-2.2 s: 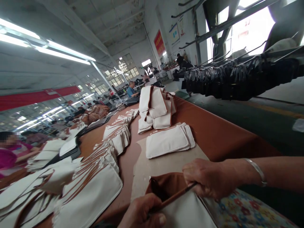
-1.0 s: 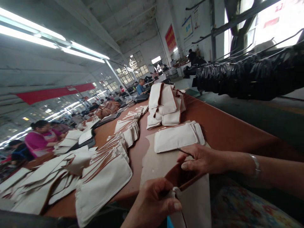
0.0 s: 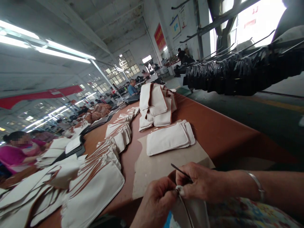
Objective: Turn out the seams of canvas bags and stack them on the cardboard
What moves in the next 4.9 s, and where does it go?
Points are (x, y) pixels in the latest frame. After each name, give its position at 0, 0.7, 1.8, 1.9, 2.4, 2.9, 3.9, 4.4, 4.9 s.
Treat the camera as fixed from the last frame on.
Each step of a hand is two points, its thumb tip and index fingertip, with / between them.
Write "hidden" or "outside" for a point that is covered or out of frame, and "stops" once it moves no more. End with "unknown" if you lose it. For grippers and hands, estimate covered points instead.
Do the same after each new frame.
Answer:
white canvas bag with brown trim: (189, 211) (190, 209) (193, 207) (192, 206) (189, 207) (197, 207) (199, 206) (194, 207) (196, 211)
thin metal awl: (181, 172) (182, 168) (183, 166) (184, 166) (201, 198) (197, 167) (181, 169) (188, 168) (188, 174)
left hand: (176, 194)/(177, 199) (175, 191)/(178, 197) (176, 185)/(180, 193) (176, 184)/(179, 192) (177, 179)/(182, 197) (185, 191)/(186, 205) (182, 191)/(186, 194) (173, 199)/(177, 194) (179, 196)/(183, 197)
right hand: (186, 196)/(184, 191) (184, 191)/(184, 188) (187, 184)/(184, 183) (186, 184)/(184, 184) (191, 193)/(190, 196) (190, 182)/(188, 184) (186, 186)/(188, 190) (185, 190)/(193, 195) (187, 196)/(199, 198)

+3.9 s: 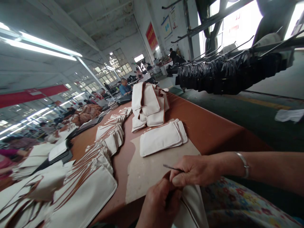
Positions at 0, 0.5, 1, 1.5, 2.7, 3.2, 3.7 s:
white canvas bag with brown trim: (190, 206) (188, 207) (190, 210) (194, 211) (176, 197) (148, 117) (139, 90)
thin metal awl: (173, 168) (180, 167) (180, 173) (180, 175) (168, 173) (161, 121) (158, 99)
left hand: (174, 191)/(178, 194) (166, 200)/(170, 195) (172, 197)/(175, 197) (175, 207)/(180, 208) unknown
right hand: (178, 186)/(180, 190) (177, 190)/(185, 194) (179, 196)/(191, 197) (188, 200)/(184, 203) (172, 198)/(168, 188) unknown

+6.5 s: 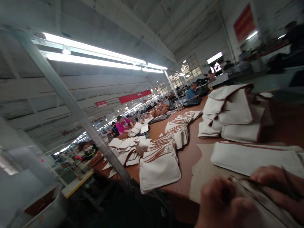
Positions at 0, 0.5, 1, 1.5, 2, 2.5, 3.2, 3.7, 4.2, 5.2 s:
white canvas bag with brown trim: (259, 206) outside outside outside outside outside outside outside outside outside
thin metal awl: hidden (273, 190) (278, 189) (283, 188) (284, 192) (302, 209) outside (299, 204) outside (291, 179)
left hand: (252, 209)/(236, 202) (273, 222)/(260, 224) (286, 219)/(268, 222) (291, 220)/outside (292, 221)/outside (282, 222)/outside outside (288, 223)/outside (287, 216)/outside unknown

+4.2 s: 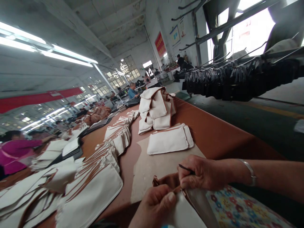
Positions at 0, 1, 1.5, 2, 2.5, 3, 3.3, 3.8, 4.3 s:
white canvas bag with brown trim: (188, 208) (176, 207) (174, 221) (172, 213) (182, 208) (185, 209) (186, 209) (182, 210) (188, 215)
thin metal awl: (187, 169) (177, 156) (169, 182) (173, 162) (175, 168) (175, 169) (177, 169) (189, 180) (191, 187)
right hand: (183, 190)/(189, 189) (181, 184)/(175, 174) (174, 216)/(174, 206) (176, 189)/(168, 183) (176, 190)/(177, 188) (179, 190)/(178, 188) (181, 189)/(179, 188) (184, 192)/(182, 196) (188, 191)/(183, 193)

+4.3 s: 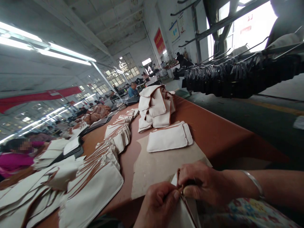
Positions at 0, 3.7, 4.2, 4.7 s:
white canvas bag with brown trim: (184, 209) (143, 94) stops
white canvas bag with brown trim: (167, 139) hidden hidden (157, 195)
stack of flat white canvas bags: (171, 139) (173, 158) (173, 150) (173, 150)
thin metal awl: (189, 182) (159, 141) (161, 148) (164, 162)
right hand: (186, 186)/(181, 188) (155, 150)/(156, 150) unknown

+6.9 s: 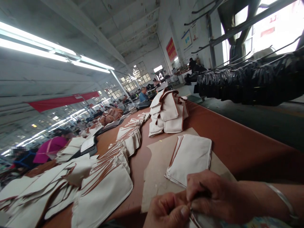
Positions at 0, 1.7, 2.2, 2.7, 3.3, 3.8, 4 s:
white canvas bag with brown trim: (199, 220) (218, 224) (199, 213) (202, 216) outside outside outside
thin metal awl: (204, 188) (204, 168) (198, 159) (193, 156) (193, 170) (195, 176) (198, 174)
left hand: (190, 209)/(180, 222) (198, 208)/(184, 222) (187, 205)/(176, 209) (172, 221)/outside (182, 225)/(182, 225) (194, 213)/outside (192, 214)/(191, 227)
right hand: (195, 207)/(194, 209) (210, 205)/(209, 205) (193, 171)/(192, 183) (186, 164)/(188, 176) (192, 195)/(194, 198) (202, 211)/(201, 209) (200, 207)/(202, 208)

